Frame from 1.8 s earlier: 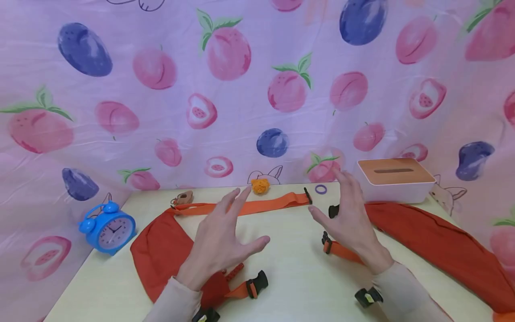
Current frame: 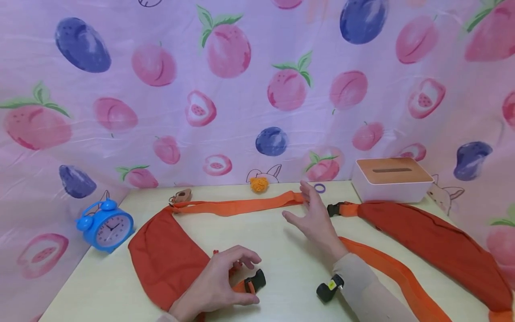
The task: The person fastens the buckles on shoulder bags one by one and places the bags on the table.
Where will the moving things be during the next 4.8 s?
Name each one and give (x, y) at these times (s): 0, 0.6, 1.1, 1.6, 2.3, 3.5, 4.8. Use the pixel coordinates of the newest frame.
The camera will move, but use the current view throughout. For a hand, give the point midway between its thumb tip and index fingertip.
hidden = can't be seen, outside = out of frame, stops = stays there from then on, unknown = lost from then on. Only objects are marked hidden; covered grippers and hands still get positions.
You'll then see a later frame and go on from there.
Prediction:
red-orange shoulder bag: (167, 257) (167, 257) (167, 257) (166, 258) (165, 257) (168, 248) (173, 246)
left hand: (260, 267) (260, 272) (259, 271) (257, 271) (257, 270) (260, 229) (262, 222)
right hand: (290, 193) (295, 194) (295, 197) (293, 202) (296, 196) (285, 205) (275, 218)

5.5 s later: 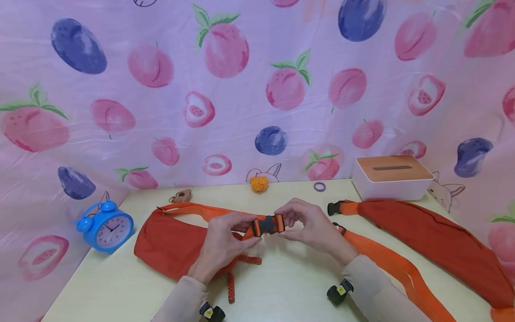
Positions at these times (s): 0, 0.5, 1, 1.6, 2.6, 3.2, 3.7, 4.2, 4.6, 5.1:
red-orange shoulder bag: (173, 248) (174, 247) (174, 246) (175, 247) (182, 254) stops
left hand: (260, 223) (261, 226) (261, 226) (261, 225) (264, 223) (265, 221) (267, 221) (273, 219) (294, 210) (321, 202)
right hand: (276, 220) (275, 222) (273, 224) (274, 222) (279, 208) (309, 193) (332, 196) (339, 207) (336, 217) (334, 226)

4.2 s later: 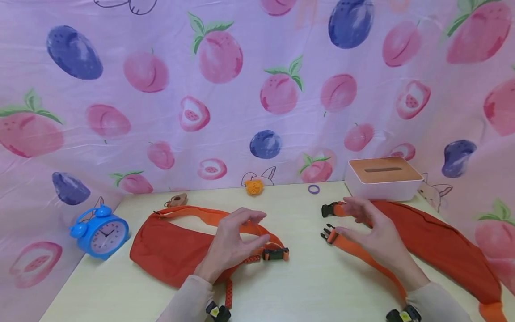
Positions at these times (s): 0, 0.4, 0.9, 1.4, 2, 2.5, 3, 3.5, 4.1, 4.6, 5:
red-orange shoulder bag: (428, 242) (428, 242) (427, 243) (427, 242) (426, 242) (427, 241) (425, 243) (416, 243) stops
left hand: (268, 221) (289, 212) (315, 203) (322, 206) (323, 213) (327, 212) (328, 212) (319, 212) stops
right hand: (333, 208) (329, 218) (328, 227) (328, 235) (326, 240) (327, 242) (324, 244) (329, 234) (330, 227) (333, 223) (335, 220)

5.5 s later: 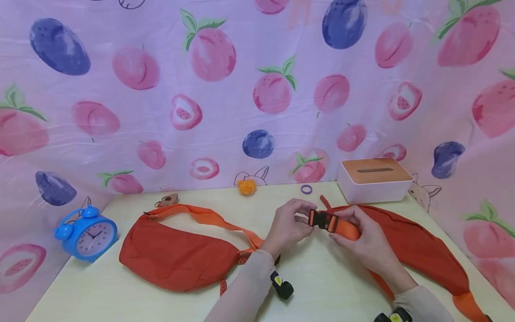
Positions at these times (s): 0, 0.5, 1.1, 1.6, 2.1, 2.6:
left hand: (311, 215) (312, 217) (314, 221) (313, 216) (307, 207) (300, 198)

